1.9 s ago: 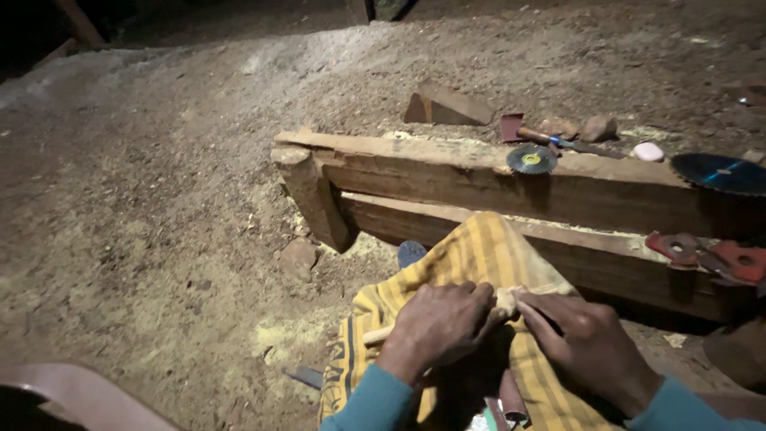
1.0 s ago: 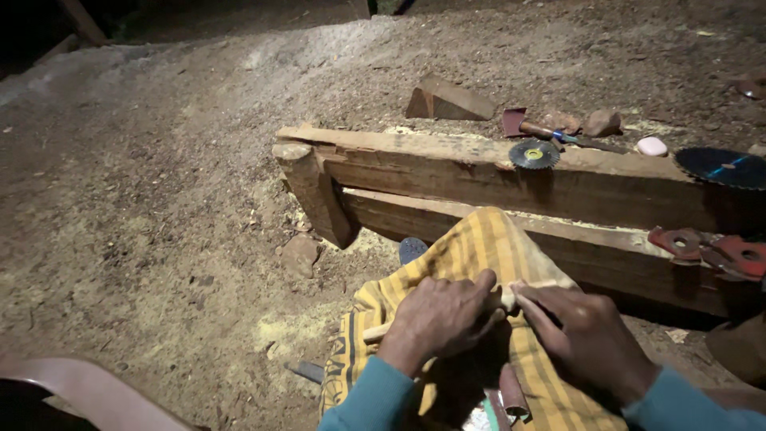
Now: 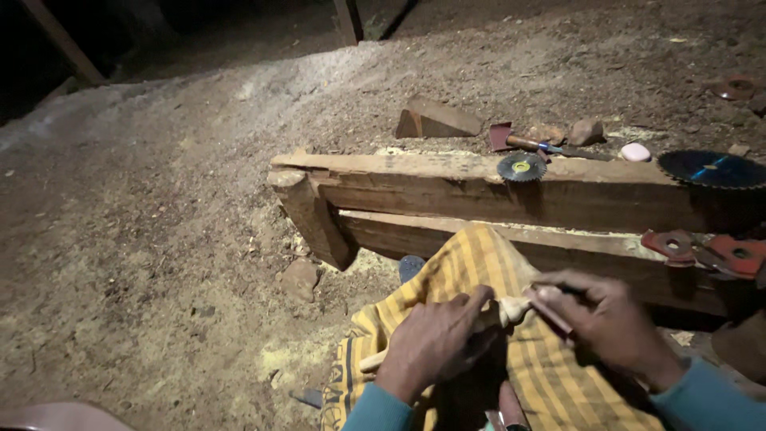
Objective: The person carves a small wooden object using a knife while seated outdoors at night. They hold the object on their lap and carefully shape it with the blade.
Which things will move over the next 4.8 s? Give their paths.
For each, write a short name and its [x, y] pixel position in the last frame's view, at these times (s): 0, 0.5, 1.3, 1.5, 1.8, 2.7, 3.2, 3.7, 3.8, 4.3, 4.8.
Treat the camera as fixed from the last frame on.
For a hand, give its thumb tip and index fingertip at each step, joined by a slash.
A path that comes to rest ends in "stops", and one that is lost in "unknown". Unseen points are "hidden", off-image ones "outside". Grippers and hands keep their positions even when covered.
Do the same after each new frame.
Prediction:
folded piece of sandpaper: [549, 315] [534, 321] [535, 294] [533, 288] [529, 288] [511, 309] [516, 320] [516, 314] [508, 310] [529, 310] [519, 321]
left hand: [492, 337]/[479, 305] [495, 328]/[471, 316] [492, 331]/[473, 316] [492, 331]/[474, 314] [493, 331]/[473, 315] [495, 333]/[477, 317] [495, 334]/[476, 314] [495, 332]/[475, 316] [493, 333]/[473, 316] [486, 333]/[461, 321] [487, 328]/[459, 323]
right hand: [542, 295]/[531, 285] [520, 332]/[512, 292] [539, 302]/[516, 287] [549, 287]/[524, 287] [530, 295]/[510, 278] [528, 334]/[495, 289] [534, 343]/[496, 292] [530, 340]/[499, 290] [528, 334]/[496, 288] [545, 328]/[521, 289] [524, 344]/[510, 292]

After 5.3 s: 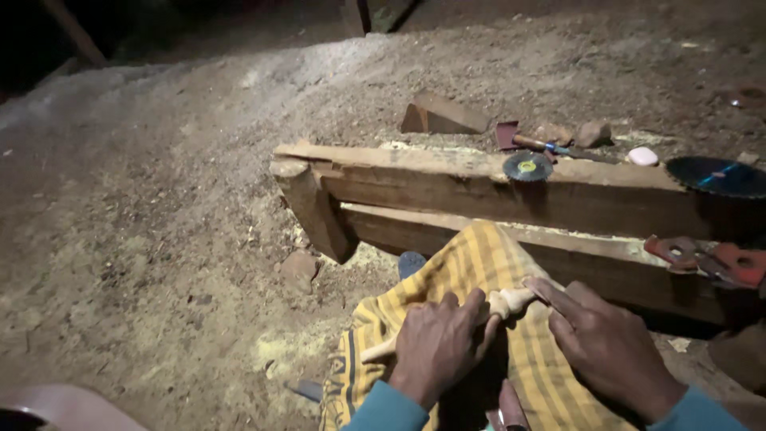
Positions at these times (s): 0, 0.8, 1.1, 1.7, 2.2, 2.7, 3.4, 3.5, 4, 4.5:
folded piece of sandpaper: [541, 293] [538, 292] [542, 295] [545, 300] [529, 304] [539, 279] [537, 295] [532, 297] [530, 304] [534, 286]
right hand: [545, 324]/[529, 274] [541, 306]/[532, 270] [532, 313]/[537, 280] [532, 332]/[524, 276] [541, 324]/[520, 273] [544, 315]/[526, 271] [541, 320]/[527, 269] [538, 316]/[522, 267] [538, 326]/[518, 274] [538, 325]/[521, 274]

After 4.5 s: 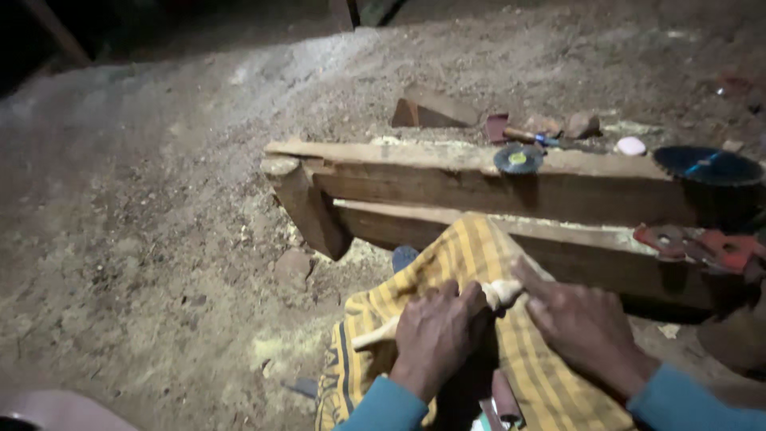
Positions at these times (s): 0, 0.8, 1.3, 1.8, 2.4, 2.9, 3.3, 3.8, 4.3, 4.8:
folded piece of sandpaper: [525, 275] [527, 293] [524, 292] [509, 281] [523, 297] [528, 299] [516, 284] [533, 278] [515, 275] [517, 295]
right hand: [529, 314]/[512, 264] [534, 324]/[507, 269] [525, 323]/[492, 271] [518, 319]/[490, 269] [526, 331]/[493, 279] [525, 332]/[493, 282] [520, 315]/[495, 270] [530, 298]/[525, 257] [517, 294]/[504, 270] [523, 320]/[504, 274]

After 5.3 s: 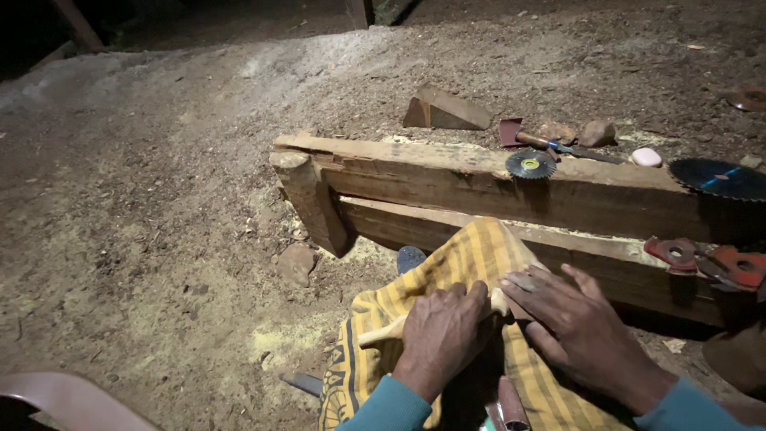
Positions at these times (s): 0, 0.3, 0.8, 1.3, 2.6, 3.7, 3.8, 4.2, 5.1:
left hand: [490, 324]/[472, 302] [483, 323]/[474, 302] [477, 320]/[473, 302] [473, 322]/[469, 302] [481, 319]/[468, 305] [498, 319]/[467, 311] [498, 318]/[468, 311] [485, 331]/[478, 301] [494, 325]/[466, 313]
right hand: [526, 328]/[505, 283] [526, 334]/[507, 286] [532, 337]/[508, 289] [530, 332]/[507, 289] [520, 343]/[518, 295] [518, 330]/[507, 286] [523, 337]/[510, 291] [518, 331]/[508, 291] [519, 329]/[509, 292]

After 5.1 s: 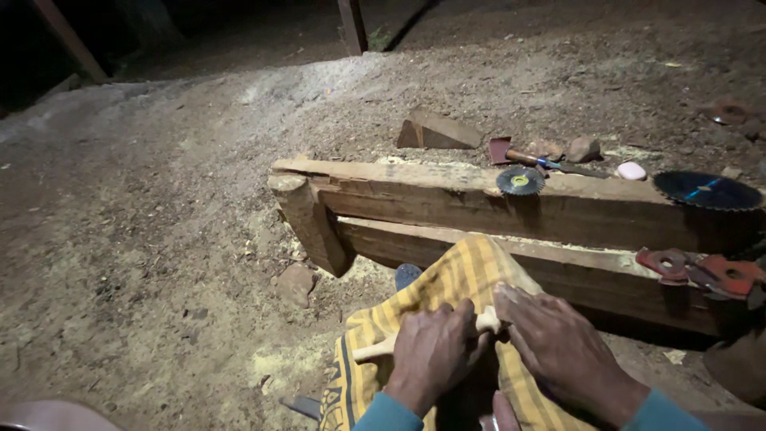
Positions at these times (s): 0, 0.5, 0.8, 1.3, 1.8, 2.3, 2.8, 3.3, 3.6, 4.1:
turned wooden spindle: [449, 330] [449, 330] [451, 332] [449, 327] [448, 326] [455, 356] [463, 327] [504, 290] [508, 294] [507, 298]
folded piece of sandpaper: [503, 312] [502, 324] [501, 317] [504, 328] [511, 329] [513, 329] hidden hidden hidden hidden
left hand: [488, 336]/[460, 324] [488, 336]/[464, 322] [487, 339]/[465, 321] [467, 330]/[469, 317] [465, 327]/[472, 315] [500, 358]/[473, 338] [507, 335]/[497, 293] [354, 405]/[332, 394] [307, 403]/[308, 399] outside/[349, 408]
right hand: [513, 339]/[502, 302] [514, 347]/[501, 304] [513, 345]/[500, 306] [515, 347]/[504, 305] [522, 349]/[506, 309] [525, 353]/[503, 308] [538, 349]/[527, 300] [547, 328]/[552, 285] [549, 329]/[555, 287] [552, 335]/[552, 292]

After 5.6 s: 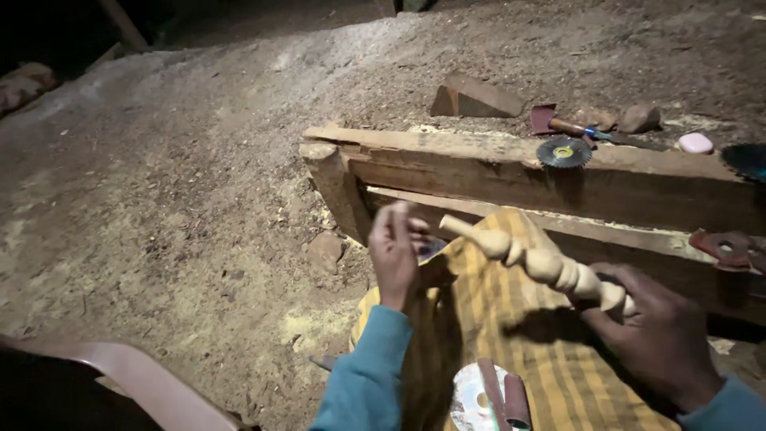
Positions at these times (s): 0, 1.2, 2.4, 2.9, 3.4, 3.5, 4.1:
turned wooden spindle: [545, 266] [491, 300] [488, 297] [488, 297] [485, 299] stops
left hand: [401, 211]/[414, 212] [527, 311]/[501, 291] [522, 304]/[498, 292] [517, 299]/[498, 294] stops
right hand: [586, 310]/[595, 272] [599, 281]/[588, 254] [568, 316]/[552, 276] [571, 315]/[556, 273] [561, 308]/[548, 270] [551, 317]/[541, 275] [551, 314]/[533, 270]

